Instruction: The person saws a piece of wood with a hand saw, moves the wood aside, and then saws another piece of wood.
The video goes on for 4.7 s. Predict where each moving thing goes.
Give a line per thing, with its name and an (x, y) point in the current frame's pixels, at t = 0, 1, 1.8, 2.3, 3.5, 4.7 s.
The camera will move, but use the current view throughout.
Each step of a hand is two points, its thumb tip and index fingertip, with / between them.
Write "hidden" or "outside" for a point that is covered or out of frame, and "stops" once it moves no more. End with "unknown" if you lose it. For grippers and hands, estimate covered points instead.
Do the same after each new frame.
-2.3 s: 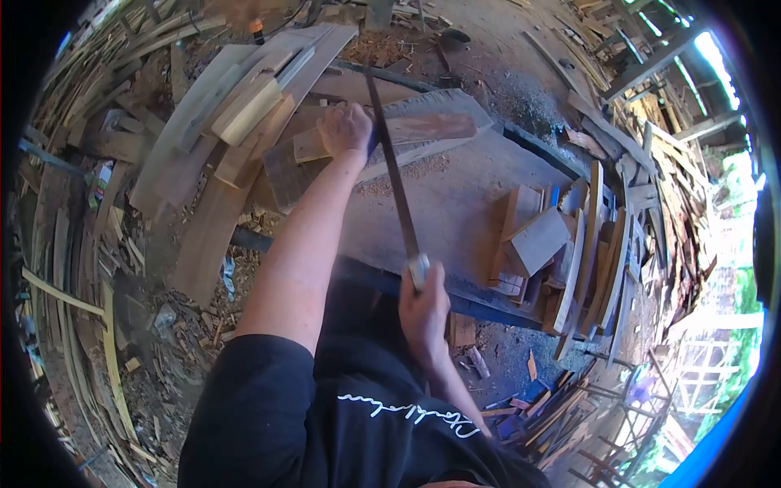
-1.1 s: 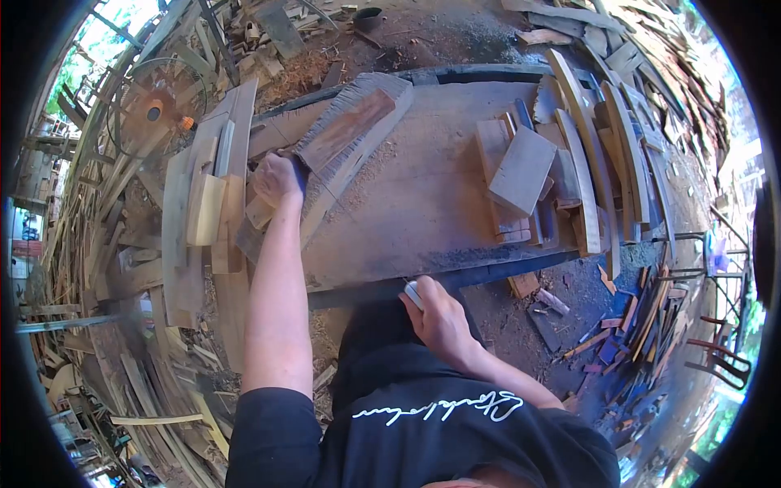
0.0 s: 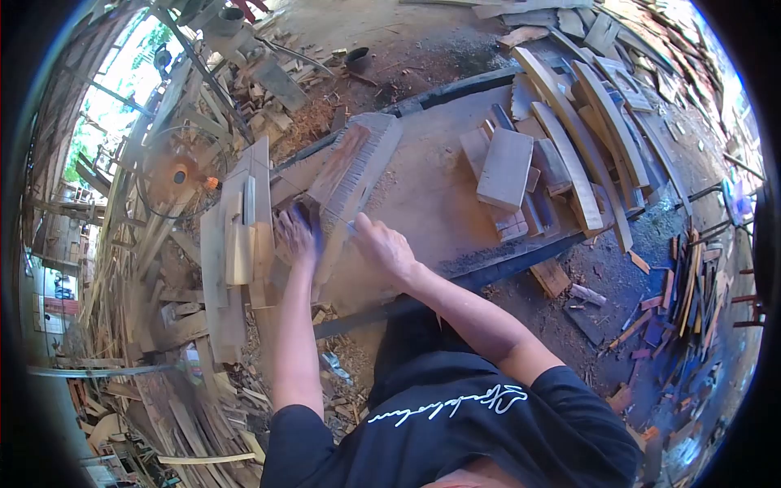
hand saw: (312, 200) (334, 227) (326, 223) (316, 215) (307, 213) (348, 236)
reddish-brown wood piece: (322, 187) (321, 194) (321, 199) (319, 196) (321, 194) (329, 205)
left hand: (307, 208)/(293, 206) (294, 200)/(290, 203) (298, 207)/(295, 213) (292, 207)/(289, 212) (296, 204)/(289, 208) (305, 206)/(302, 210)
right hand: (356, 240)/(365, 228) (385, 276)/(393, 264) (372, 264)/(380, 254) (364, 255)/(371, 247) (349, 252)/(357, 241) (403, 291)/(413, 285)

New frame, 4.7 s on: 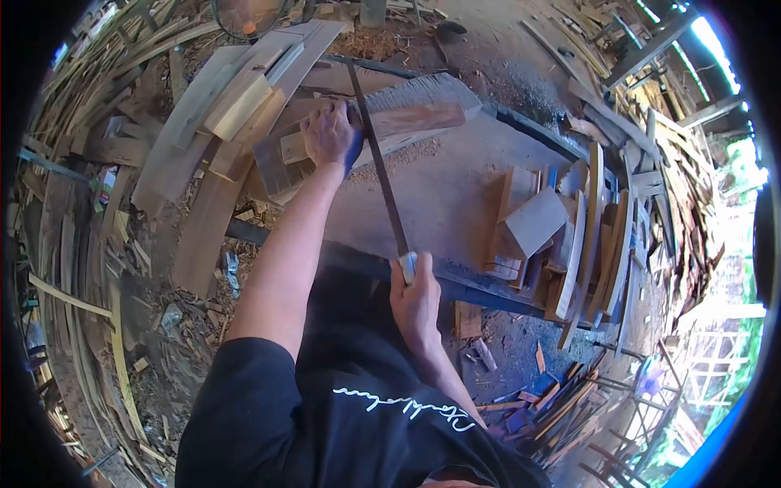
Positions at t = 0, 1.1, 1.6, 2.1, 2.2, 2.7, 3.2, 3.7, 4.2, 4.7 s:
hand saw: (381, 171) (370, 134) (375, 146) (380, 162) (381, 170) (377, 160) (375, 145) (370, 128) (381, 155) (364, 98)
reddish-brown wood piece: (372, 127) (372, 125) (372, 124) (372, 125) (373, 125) (372, 126) (374, 126) (375, 126) (366, 110) (370, 113)
left hand: (351, 110)/(342, 111) (351, 110)/(342, 106) (353, 111)/(345, 107) (353, 110)/(344, 105) (355, 113)/(347, 106) (356, 112)/(347, 105) (355, 111)/(348, 106) (357, 109)/(351, 106) (338, 103)/(336, 95) (344, 96)/(336, 88)
right hand: (395, 260)/(408, 261) (384, 213)/(400, 214) (391, 240)/(408, 241) (395, 261)/(411, 261) (396, 274)/(412, 274) (390, 256)/(406, 258) (391, 236)/(408, 236) (388, 227)/(405, 228) (402, 253)/(420, 255) (374, 178)/(391, 178)

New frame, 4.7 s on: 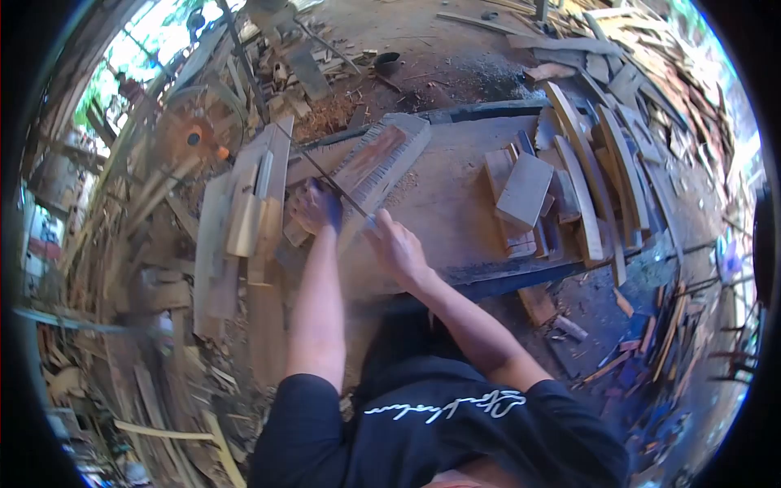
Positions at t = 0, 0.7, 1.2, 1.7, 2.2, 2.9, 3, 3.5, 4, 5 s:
hand saw: (327, 178) (484, 284) (461, 216) (376, 166) (346, 173) (331, 167) (340, 173) (341, 172) (348, 177) (376, 200)
reddish-brown wood piece: (345, 182) (351, 200) (357, 214) (345, 171) (346, 171) (350, 175) (354, 177) (353, 173) (354, 176) (359, 179)
left hand: (318, 181)/(309, 177) (348, 214)/(322, 202) (362, 223)/(339, 202) (343, 187)/(324, 179) (321, 171)/(319, 181) (321, 177)/(314, 180) (324, 179)/(317, 183) (325, 175)/(319, 177) (323, 179)/(321, 182) (325, 181)/(326, 186)
right hand: (368, 233)/(381, 226) (513, 372)/(526, 369) (507, 334)/(519, 330) (438, 240)/(450, 235) (409, 236)/(423, 230) (375, 211)/(385, 204) (393, 225)/(405, 216) (389, 223)/(400, 214) (408, 228)/(422, 221) (425, 245)/(439, 237)

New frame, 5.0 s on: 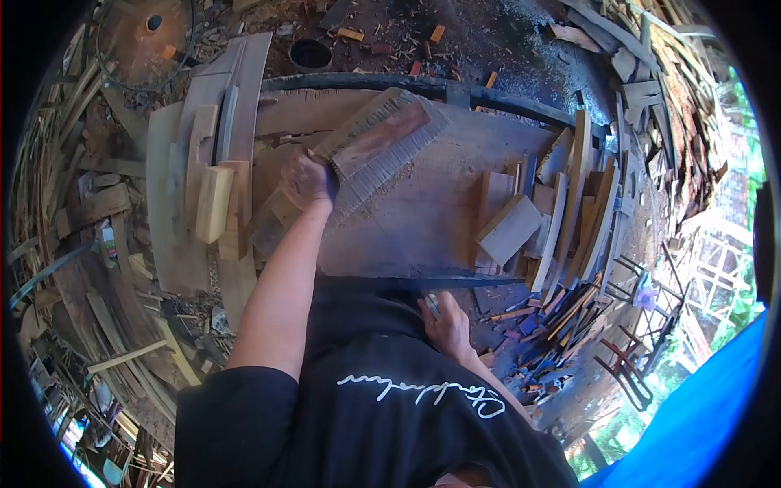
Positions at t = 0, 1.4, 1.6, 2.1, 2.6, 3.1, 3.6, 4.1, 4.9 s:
hand saw: (376, 223) (366, 214) (356, 199) (340, 174) (335, 168) (365, 152) (385, 196) (386, 200) (365, 178)
reddish-brown wood piece: (350, 160) (354, 159) (353, 161) (353, 158) (346, 157) (365, 158) (367, 156) (366, 155) (372, 160)
left hand: (310, 157)/(310, 159) (314, 152)/(313, 153) (314, 156)/(313, 155) (315, 150)/(306, 147) (315, 150)/(303, 149) (325, 147)/(319, 151) (324, 149)/(322, 159) stops
right hand: (419, 297)/(432, 293) (406, 296)/(420, 294) (391, 273)/(405, 269) (377, 252)/(392, 246) (386, 243)/(402, 238) (426, 225)/(441, 221) (445, 267)/(455, 258) (432, 273)/(442, 265) (408, 237)/(420, 230)

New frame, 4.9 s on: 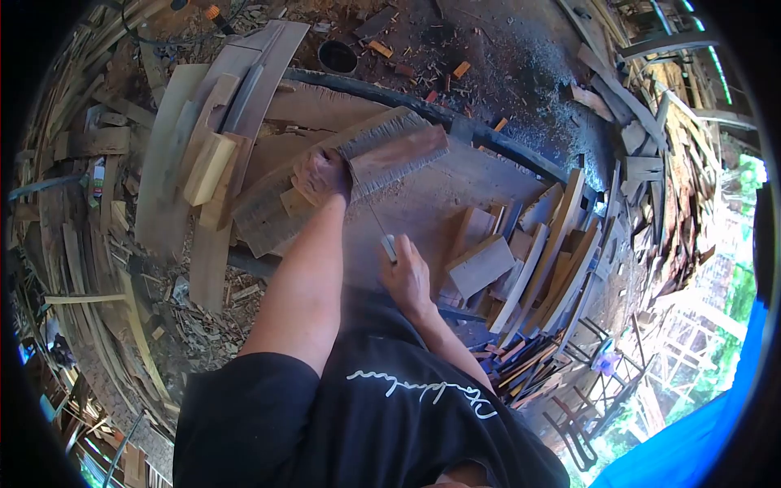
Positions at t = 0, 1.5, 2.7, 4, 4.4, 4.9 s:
hand saw: (355, 182) (369, 210) (366, 192) (358, 166) (365, 182) (362, 174)
right hand: (381, 247)/(394, 244) (395, 281)/(405, 278) (393, 262)/(402, 256) (372, 231)/(385, 225) (383, 259)/(397, 258) (379, 242)/(392, 241)

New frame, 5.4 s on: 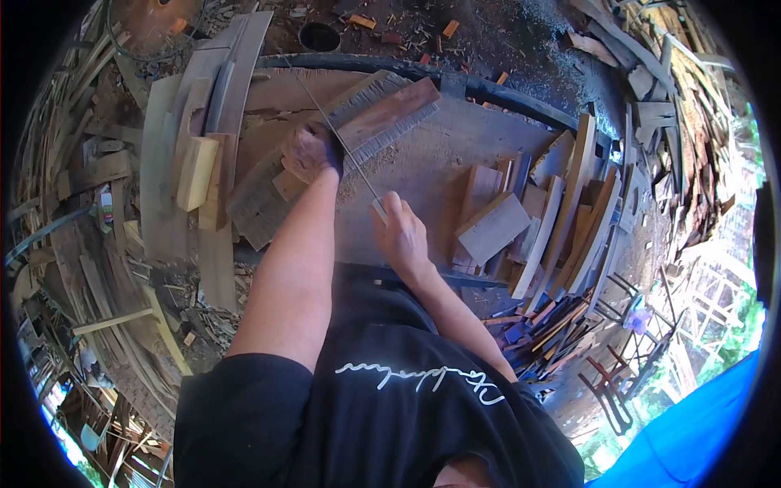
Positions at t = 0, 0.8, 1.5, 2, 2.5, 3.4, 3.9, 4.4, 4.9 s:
hand saw: (340, 140) (377, 192) (347, 149) (375, 186) (377, 191) (359, 112) (530, 188) (517, 164) (477, 169)
reddish-brown wood piece: (355, 134) (356, 127) (356, 130) (354, 130) (355, 131) (358, 137) (340, 138) (347, 153) (341, 163)
left hand: (312, 124)/(312, 131) (311, 121)/(306, 132) (313, 123)/(311, 136) (312, 122)/(311, 134) (309, 122)/(309, 134) (325, 115)/(318, 128) (357, 147)/(321, 139) (365, 157)/(347, 171) (361, 171)/(339, 141)
right hand: (376, 213)/(387, 210) (431, 286)/(443, 283) (394, 225)/(403, 219) (418, 262)/(430, 253) (421, 275)/(432, 272) (383, 189)/(402, 190) (505, 293)/(512, 301) (511, 275)/(516, 280) (497, 284)/(506, 286)

